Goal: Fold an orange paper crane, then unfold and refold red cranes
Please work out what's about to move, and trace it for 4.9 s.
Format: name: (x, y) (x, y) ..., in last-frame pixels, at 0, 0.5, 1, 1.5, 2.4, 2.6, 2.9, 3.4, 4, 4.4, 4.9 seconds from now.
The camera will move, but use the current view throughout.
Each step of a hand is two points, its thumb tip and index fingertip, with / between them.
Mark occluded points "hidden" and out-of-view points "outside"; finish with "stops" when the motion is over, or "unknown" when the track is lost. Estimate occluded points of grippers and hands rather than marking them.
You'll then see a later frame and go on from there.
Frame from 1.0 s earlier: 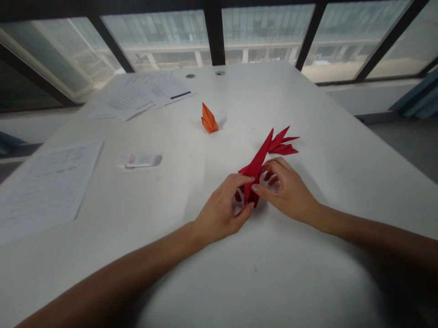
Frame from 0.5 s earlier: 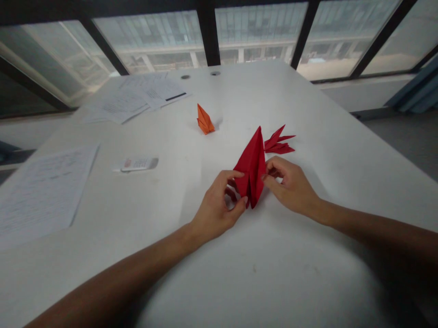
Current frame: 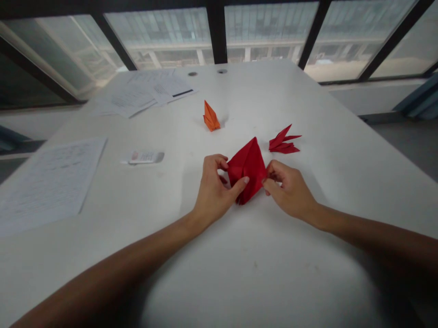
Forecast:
red origami paper: (248, 170) (244, 179) (247, 174) (253, 170) (249, 170) (249, 169) (248, 169) (253, 181) (250, 180) (245, 181) (253, 178)
left hand: (245, 179)/(228, 167) (235, 181)/(232, 148) (229, 175)/(233, 154) (229, 175)/(228, 176) (219, 175)/(232, 156) (217, 174)/(236, 160) (230, 171)/(233, 170) (235, 171)/(236, 177) (236, 165)/(231, 184) (236, 166)/(240, 176) (235, 174)/(236, 161)
right hand: (264, 181)/(267, 183) (264, 189)/(267, 190) (263, 187)/(265, 188) (274, 168)/(273, 168) (275, 170)/(267, 156) (278, 166)/(267, 160) (275, 167)/(274, 170) (263, 171)/(265, 172) (267, 162)/(260, 162) (260, 182)/(254, 171) (264, 172)/(266, 157)

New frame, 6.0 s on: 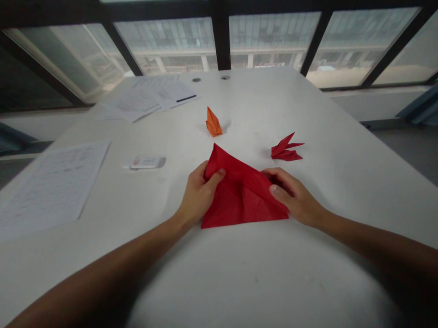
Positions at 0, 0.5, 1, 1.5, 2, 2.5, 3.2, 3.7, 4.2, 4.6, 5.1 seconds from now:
red origami paper: (242, 193) (244, 183) (251, 173) (246, 174) (244, 177) (244, 178) (243, 178) (247, 174) (247, 169) (243, 178) (243, 181)
left hand: (225, 169)/(224, 171) (221, 163)/(222, 163) (235, 196)/(243, 174) (241, 201)/(245, 184) (238, 195)/(241, 186) (233, 215)/(243, 182) (236, 204)/(240, 181) (240, 214)/(242, 180) (217, 174)/(217, 160) (218, 187)/(235, 179) (230, 195)/(241, 182)
right hand: (269, 185)/(259, 179) (266, 180)/(263, 175) (274, 182)/(280, 150) (266, 191)/(257, 181) (264, 195)/(256, 185) (269, 184)/(260, 176) (272, 193)/(259, 187) (284, 171)/(277, 170) (279, 170)/(281, 161) (270, 194)/(258, 181) (270, 190)/(261, 184)

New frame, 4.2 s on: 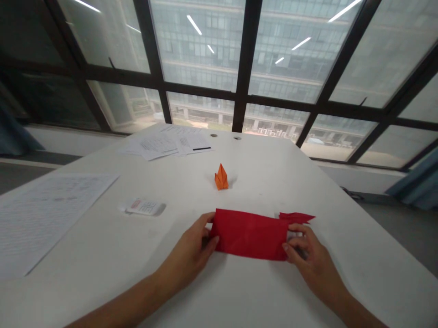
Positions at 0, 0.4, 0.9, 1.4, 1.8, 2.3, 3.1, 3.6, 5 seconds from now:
red origami paper: (250, 235) (246, 245) (244, 250) (243, 252) (245, 250) (252, 254) (251, 254) (254, 265) (240, 266)
left hand: (217, 236)/(221, 218) (216, 253)/(236, 246) (227, 268)/(242, 252) (233, 272)/(237, 240) (234, 270)/(236, 251) (236, 282)/(242, 257) (235, 282)/(247, 260) (243, 315)/(257, 277) (221, 272)/(234, 270)
right hand: (286, 243)/(287, 231) (274, 276)/(262, 254) (274, 269)/(264, 258) (273, 279)/(261, 257) (275, 276)/(264, 254) (289, 262)/(274, 261) (285, 258)/(274, 256) (283, 255)/(289, 228) (259, 308)/(249, 264)

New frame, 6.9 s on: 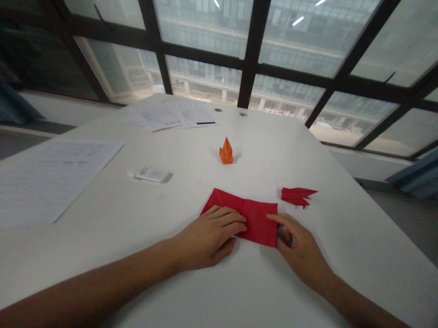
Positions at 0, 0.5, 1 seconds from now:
red origami paper: (243, 218) (241, 220) (241, 228)
left hand: (234, 241)/(249, 234) (237, 251)/(244, 245) (240, 263)/(262, 236)
right hand: (277, 235)/(265, 218) (275, 232)/(267, 221) (271, 232)/(273, 242)

